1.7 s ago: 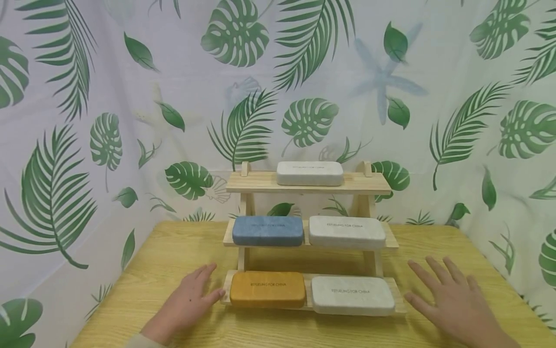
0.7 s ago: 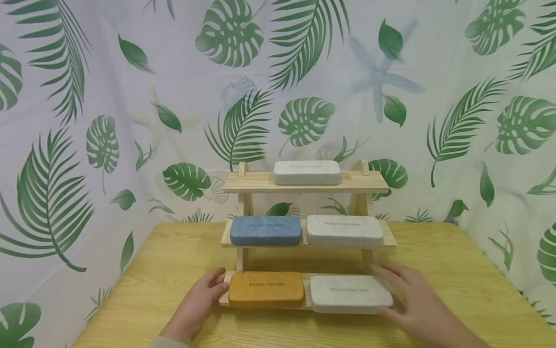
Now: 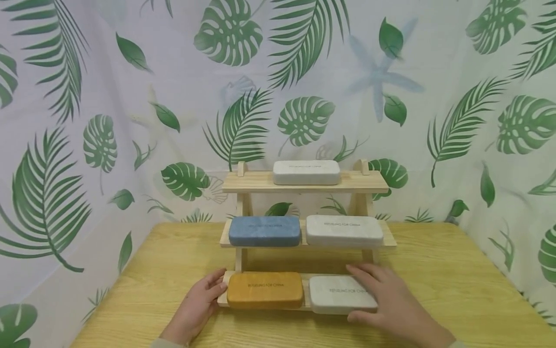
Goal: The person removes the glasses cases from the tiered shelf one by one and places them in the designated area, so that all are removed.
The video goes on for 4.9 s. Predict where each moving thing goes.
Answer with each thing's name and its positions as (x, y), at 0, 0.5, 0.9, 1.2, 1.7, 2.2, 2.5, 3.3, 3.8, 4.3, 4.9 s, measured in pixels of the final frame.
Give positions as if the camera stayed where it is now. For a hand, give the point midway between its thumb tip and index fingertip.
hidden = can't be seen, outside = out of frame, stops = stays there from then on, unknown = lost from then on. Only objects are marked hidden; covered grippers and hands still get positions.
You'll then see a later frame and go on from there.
white glasses case: (349, 294) (349, 294) (350, 293) (350, 293) (361, 297) (390, 289) (398, 288) (411, 284) (422, 276) (421, 269) (411, 256)
right hand: (349, 279) (348, 282) (348, 283) (348, 283) (358, 284) (386, 277) (393, 278) (407, 272) (419, 267) (416, 259) (406, 247)

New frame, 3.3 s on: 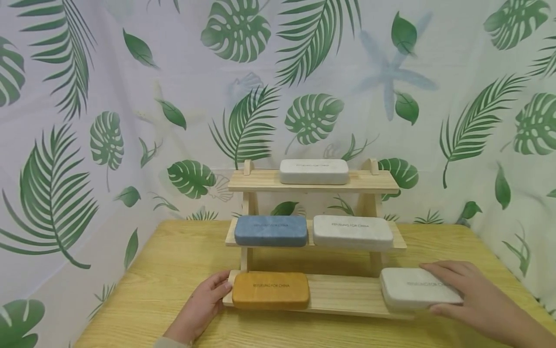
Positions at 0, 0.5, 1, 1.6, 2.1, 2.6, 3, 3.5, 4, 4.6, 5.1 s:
white glasses case: (422, 288) (434, 280) (432, 273) (421, 259) (413, 250) stops
right hand: (417, 275) (429, 271) (426, 262) (416, 249) (407, 242) (405, 240) (406, 239) (406, 239) (402, 231) (410, 222) (389, 235)

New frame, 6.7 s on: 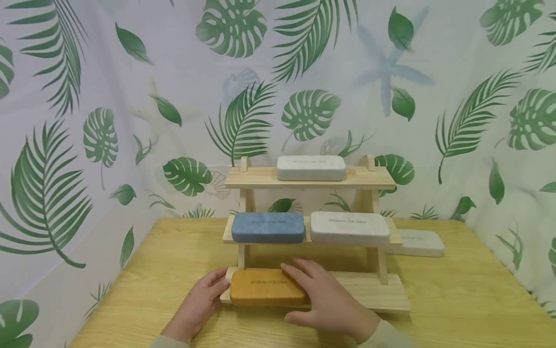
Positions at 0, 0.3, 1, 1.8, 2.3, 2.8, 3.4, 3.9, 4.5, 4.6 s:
orange glasses case: (268, 286) (268, 286) (268, 286) (270, 288) (278, 292) (313, 289) (372, 282) (427, 270) (423, 260) (420, 261)
right hand: (291, 279) (283, 274) (280, 276) (280, 279) (288, 281) (321, 277) (374, 272) (424, 260) (420, 251) (415, 252)

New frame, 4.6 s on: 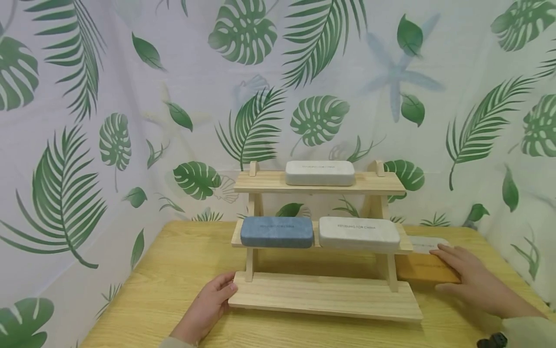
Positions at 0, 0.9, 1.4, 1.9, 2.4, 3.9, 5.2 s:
white glasses case: (422, 246) (423, 238) (424, 234) stops
orange glasses case: (431, 269) (424, 260) (424, 256) (424, 256) (423, 254) (444, 253) (444, 253)
right hand: (426, 260) (426, 254) (426, 251) (425, 251) (424, 248) (406, 231) (357, 225)

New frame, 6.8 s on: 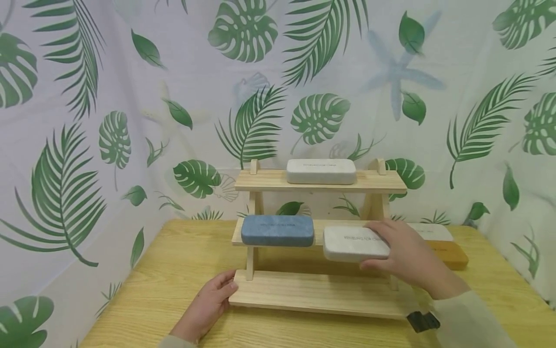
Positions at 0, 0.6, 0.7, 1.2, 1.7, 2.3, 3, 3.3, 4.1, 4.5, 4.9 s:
white glasses case: (364, 244) (380, 251) (384, 252) (400, 251) (424, 257) (449, 267) (440, 274) (435, 273) (437, 273) (438, 275) (447, 281)
right hand: (362, 238) (378, 245) (382, 245) (397, 246) (419, 250) (446, 259) (438, 265) (434, 264) (432, 266) (431, 265) (428, 254)

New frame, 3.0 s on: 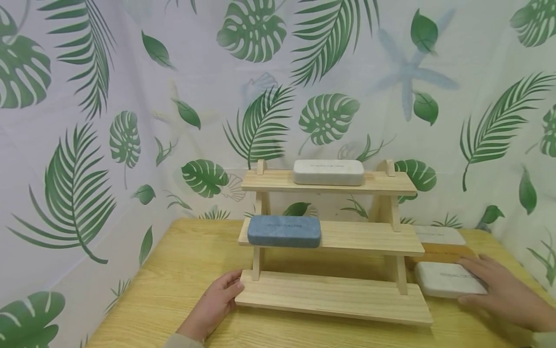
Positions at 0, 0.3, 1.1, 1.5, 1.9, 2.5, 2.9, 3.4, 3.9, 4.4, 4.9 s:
white glasses case: (453, 279) (448, 278) (452, 279) (454, 282) (466, 289) stops
right hand: (449, 269) (445, 269) (443, 271) (442, 270) (439, 258) (422, 238) (402, 236) (371, 227) (335, 223) (304, 227) (290, 226)

